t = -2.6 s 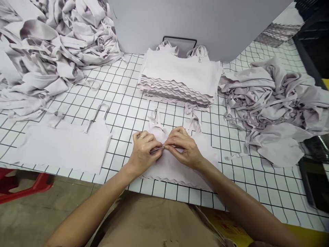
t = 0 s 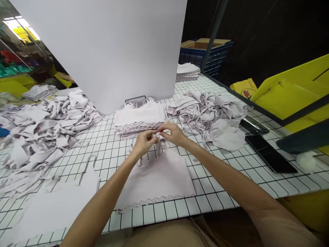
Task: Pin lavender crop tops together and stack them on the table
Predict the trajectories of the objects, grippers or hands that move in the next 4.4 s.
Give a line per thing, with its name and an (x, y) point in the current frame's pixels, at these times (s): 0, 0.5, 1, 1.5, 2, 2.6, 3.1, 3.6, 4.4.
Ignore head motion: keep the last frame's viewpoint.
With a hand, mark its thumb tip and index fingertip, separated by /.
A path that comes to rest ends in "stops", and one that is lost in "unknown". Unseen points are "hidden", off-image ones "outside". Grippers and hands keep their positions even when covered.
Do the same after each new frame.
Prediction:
left hand: (159, 135)/(160, 133) (156, 141)/(156, 140) (167, 148)/(165, 150) (168, 153)/(164, 152) (163, 162)/(161, 159) (165, 169)/(162, 165) (165, 166)/(163, 170) (166, 167)/(164, 171) (166, 169)/(164, 168)
right hand: (160, 131)/(157, 132) (165, 134)/(162, 137) (171, 136)/(168, 138) (163, 151)/(159, 151) (164, 153)/(165, 156) (166, 160)/(164, 162) (163, 163)/(163, 166) (166, 163)/(168, 171) (157, 136)/(168, 139)

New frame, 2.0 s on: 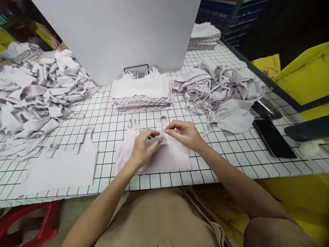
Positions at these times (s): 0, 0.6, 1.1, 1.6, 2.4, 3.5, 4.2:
lavender crop top: (154, 154) (152, 153) (151, 153) (151, 154) (151, 153) (151, 163) (151, 163)
lavender crop top: (233, 116) (233, 116) (233, 116) (233, 116) (233, 116) (227, 115) (187, 99)
left hand: (163, 139)/(161, 136) (164, 147)/(161, 143) (164, 143)/(162, 147) (165, 144)/(163, 148) (164, 146)/(162, 146) (117, 162)/(114, 145) unknown
right hand: (165, 130)/(166, 133) (166, 137)/(164, 139) (163, 141)/(162, 144) (166, 140)/(166, 148) (159, 113)/(170, 116) (245, 106)/(241, 110) unknown

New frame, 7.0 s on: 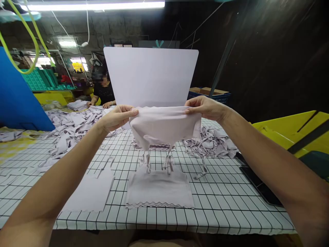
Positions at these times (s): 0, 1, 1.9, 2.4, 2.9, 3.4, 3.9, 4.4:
lavender crop top: (164, 125) (163, 112) (159, 180) (163, 186) (162, 187) (157, 181) stops
left hand: (138, 111)/(137, 118) (137, 108)/(136, 102) (126, 189)/(135, 188) (149, 192)/(150, 174) (153, 190)/(151, 170) (137, 140)/(142, 146) (144, 153)/(145, 152) (147, 154)/(145, 153)
right hand: (184, 112)/(187, 113) (187, 107)/(188, 101) (189, 188)/(187, 191) (172, 173)/(166, 167) (145, 149)/(146, 149) (143, 149)/(142, 152) (147, 150)/(146, 153) (148, 151)/(146, 153)

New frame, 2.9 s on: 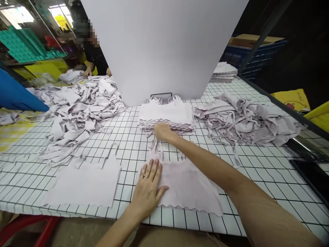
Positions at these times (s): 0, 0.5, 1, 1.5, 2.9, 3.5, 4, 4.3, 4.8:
lavender crop top: (179, 184) (176, 190) (177, 192) (175, 190) (175, 186) stops
left hand: (167, 188)/(164, 165) (143, 129)/(151, 135) (155, 150)/(155, 146) (160, 151)/(157, 148) (160, 174)/(156, 169) (163, 173)/(161, 175) stops
right hand: (155, 134)/(156, 134) (152, 142)/(151, 146) (159, 145)/(157, 150) (160, 145)/(158, 149) (164, 161)/(165, 163) (162, 168)/(162, 172) stops

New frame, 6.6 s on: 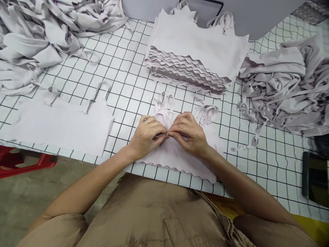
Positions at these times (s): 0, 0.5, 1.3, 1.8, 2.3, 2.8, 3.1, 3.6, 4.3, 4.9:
right hand: (170, 131)/(169, 135) (170, 132)/(168, 136) (170, 132)/(169, 136) (175, 135)/(172, 139) stops

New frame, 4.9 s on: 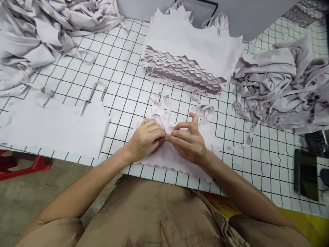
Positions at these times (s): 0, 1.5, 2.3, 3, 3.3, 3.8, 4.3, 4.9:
lavender crop top: (174, 152) (177, 151) (186, 158) (183, 152) (182, 150) (183, 150) (181, 149) (178, 150)
left hand: (163, 133)/(163, 140) (172, 137)/(171, 138) (178, 148)/(177, 150) (162, 144)/(163, 145) (163, 144)/(163, 144) (171, 140)/(162, 143) (171, 140)/(163, 138) (172, 145)/(164, 144)
right hand: (172, 135)/(168, 141) (179, 139)/(174, 145) (179, 149)/(175, 146) (187, 154)/(181, 155) (184, 156)/(178, 158) (169, 151)/(168, 153) (165, 147)/(169, 152) (167, 147)/(167, 147)

